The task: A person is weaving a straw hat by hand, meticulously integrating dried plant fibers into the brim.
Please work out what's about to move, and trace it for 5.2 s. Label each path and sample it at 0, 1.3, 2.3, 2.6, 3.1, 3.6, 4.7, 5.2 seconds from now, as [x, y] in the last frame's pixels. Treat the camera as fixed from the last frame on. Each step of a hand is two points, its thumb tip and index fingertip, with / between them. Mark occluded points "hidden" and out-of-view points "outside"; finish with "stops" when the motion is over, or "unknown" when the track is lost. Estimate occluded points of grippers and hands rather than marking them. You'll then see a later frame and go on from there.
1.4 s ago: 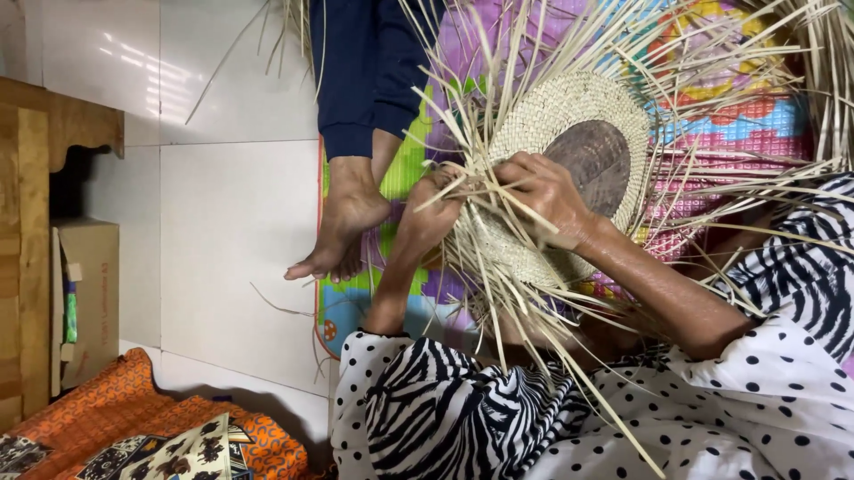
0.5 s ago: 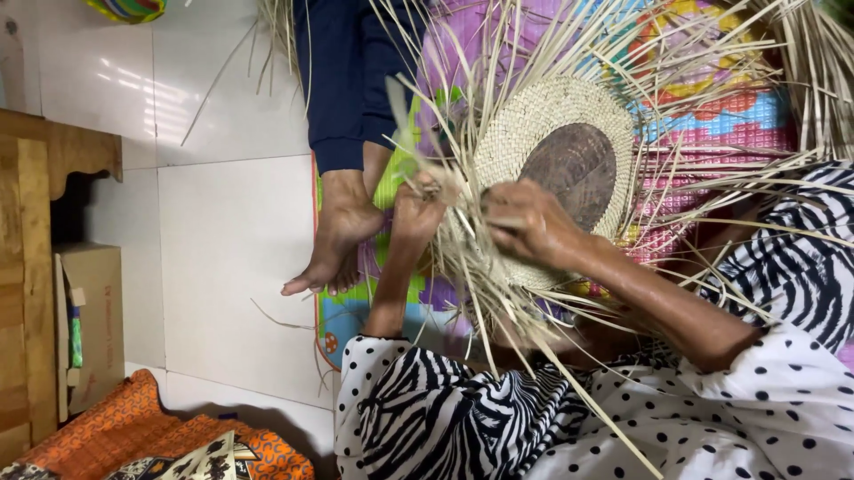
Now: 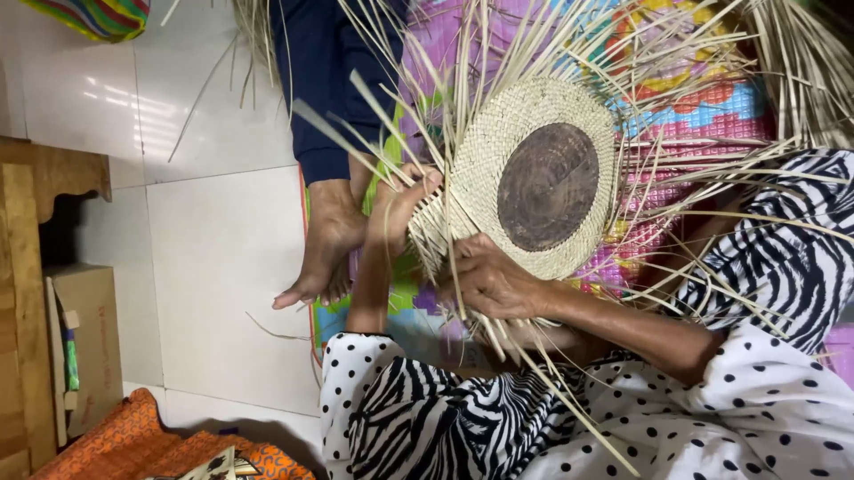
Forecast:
left hand: [430, 177]/[428, 183] [449, 201]/[444, 185] [466, 192]/[452, 182] [417, 182]/[422, 169] [438, 206]/[443, 204] [433, 217]/[435, 219] [423, 216]/[434, 215] [418, 210]/[417, 195]
right hand: [453, 299]/[456, 310] [466, 177]/[452, 165] [472, 192]/[474, 183] [399, 259]/[391, 259] [359, 291]/[351, 286] [365, 292]/[359, 290] [433, 200]/[439, 195] [490, 179]/[479, 171]

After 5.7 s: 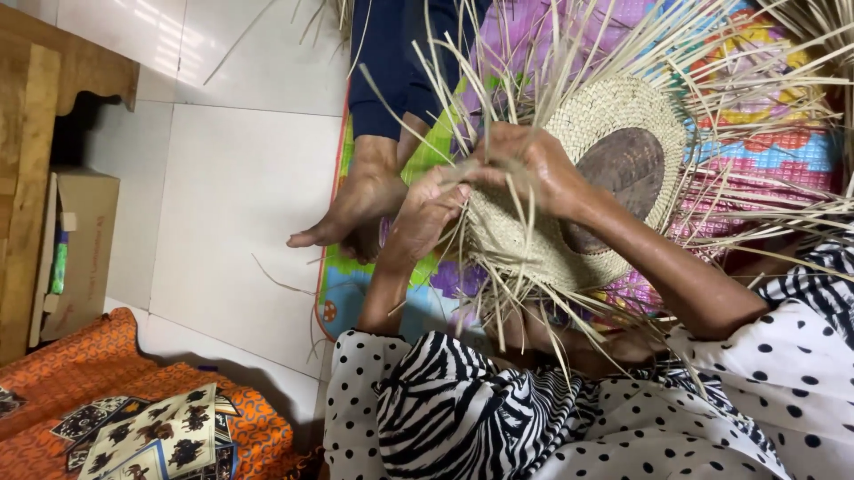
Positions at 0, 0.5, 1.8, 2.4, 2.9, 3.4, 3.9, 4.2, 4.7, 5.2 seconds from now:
left hand: [470, 188]/[467, 175] [469, 187]/[467, 166] [467, 175]/[465, 169] [474, 181]/[474, 180] [478, 174]/[476, 152] [481, 175]/[480, 170] [486, 175]/[478, 149] [482, 174]/[481, 162] [486, 167]/[489, 170] [488, 173]/[491, 168]
right hand: [477, 181]/[472, 173] [484, 198]/[475, 199] [484, 206]/[481, 196] [481, 173]/[486, 164] [485, 169]/[476, 166] [494, 182]/[493, 177] [488, 140]/[488, 125] [492, 168]/[496, 153] [501, 191]/[498, 177] [500, 183]/[495, 177]

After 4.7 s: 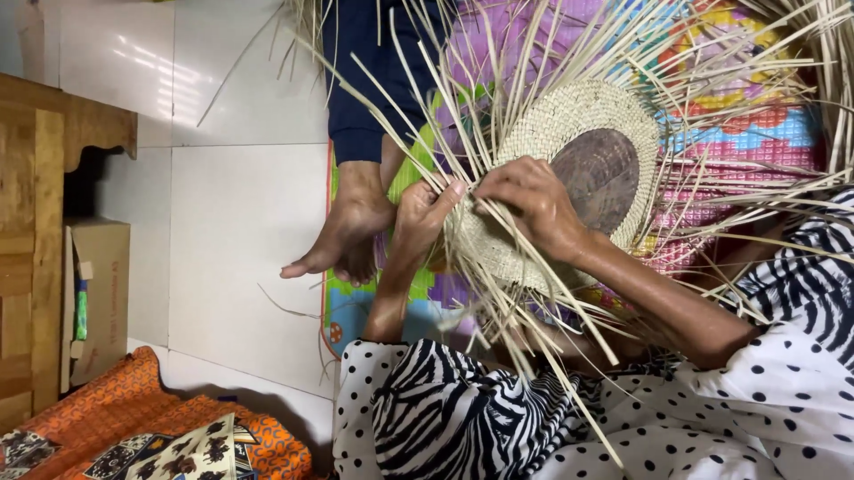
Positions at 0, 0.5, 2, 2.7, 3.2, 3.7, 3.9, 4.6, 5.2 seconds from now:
left hand: [462, 187]/[466, 190] [465, 192]/[468, 187] [477, 182]/[467, 218] [487, 174]/[454, 208] [474, 174]/[463, 194] [492, 180]/[480, 199] [496, 178]/[464, 207] [468, 177]/[451, 197] [475, 173]/[478, 173]
right hand: [482, 208]/[478, 195] [479, 200]/[473, 195] [480, 166]/[479, 163] [490, 190]/[488, 185] [482, 172]/[487, 162] [478, 153]/[485, 148] [488, 124]/[489, 113] [494, 247]/[477, 240] [518, 188]/[508, 172]

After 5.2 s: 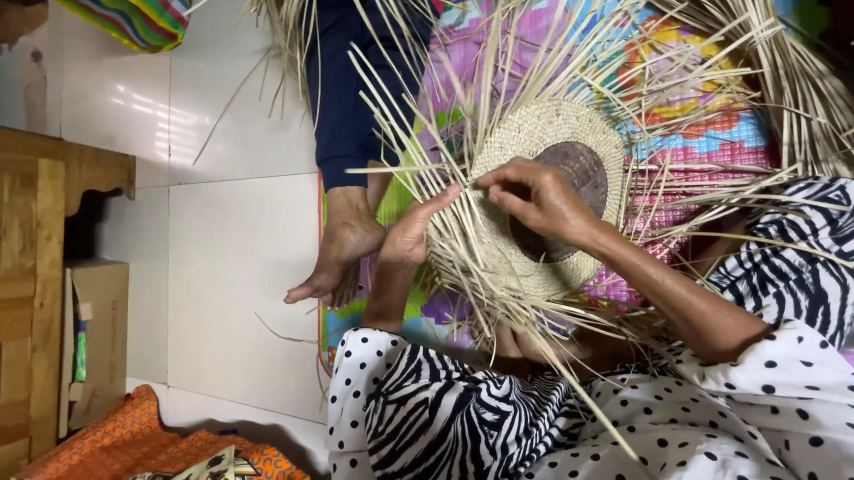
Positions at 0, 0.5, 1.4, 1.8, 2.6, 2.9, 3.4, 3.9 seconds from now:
left hand: [454, 194]/[459, 194] [459, 192]/[441, 204] [398, 231]/[407, 186] [427, 231]/[424, 221] [432, 219]/[434, 215] [438, 219]/[443, 212] [429, 214]/[424, 208] [427, 216]/[429, 203]
right hand: [491, 205]/[481, 190] [475, 200]/[473, 189] [390, 273]/[395, 266] [350, 308]/[348, 289] [440, 204]/[447, 204] [441, 201]/[447, 202] [470, 206]/[441, 196] [435, 229]/[436, 226]

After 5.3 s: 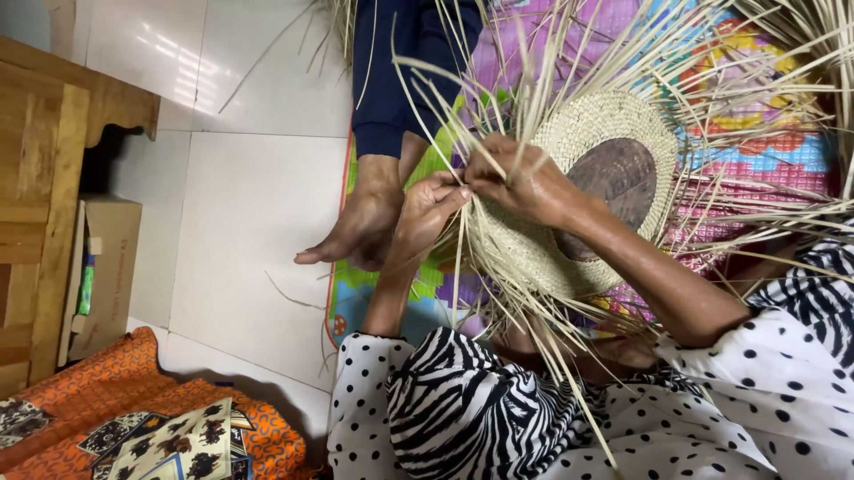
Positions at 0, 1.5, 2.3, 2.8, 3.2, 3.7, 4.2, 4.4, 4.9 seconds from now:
left hand: [469, 190]/[468, 180] [476, 180]/[484, 177] [481, 189]/[477, 196] [476, 185]/[480, 188] [484, 183]/[483, 196] [490, 182]/[464, 210] [491, 177]/[481, 185] [473, 164]/[470, 172] [492, 166]/[488, 180]
right hand: [472, 180]/[474, 180] [485, 187]/[484, 188] [471, 165]/[481, 148] [493, 203]/[487, 198] [478, 168]/[490, 164] [498, 192]/[498, 189] [490, 170]/[497, 159] [496, 194]/[494, 186] [498, 194]/[486, 178]

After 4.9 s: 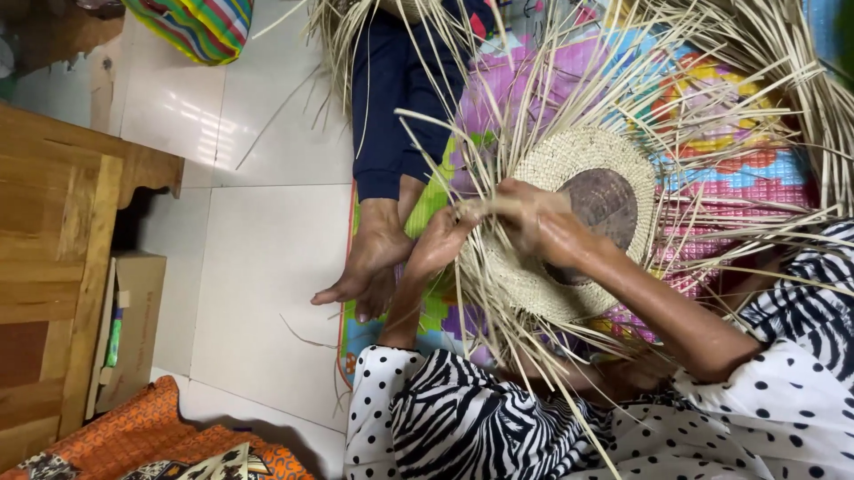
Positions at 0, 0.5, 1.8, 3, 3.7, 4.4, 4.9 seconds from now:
left hand: [488, 203]/[486, 216] [491, 216]/[468, 243] [488, 214]/[478, 216] [501, 217]/[492, 211] [502, 210]/[494, 207] [465, 160]/[490, 182] [477, 218]/[464, 219]
right hand: [494, 228]/[482, 214] [491, 201]/[500, 194] [515, 231]/[506, 227] [514, 211]/[502, 201] [497, 200]/[501, 200] [490, 318]/[481, 335] [503, 224]/[480, 241]

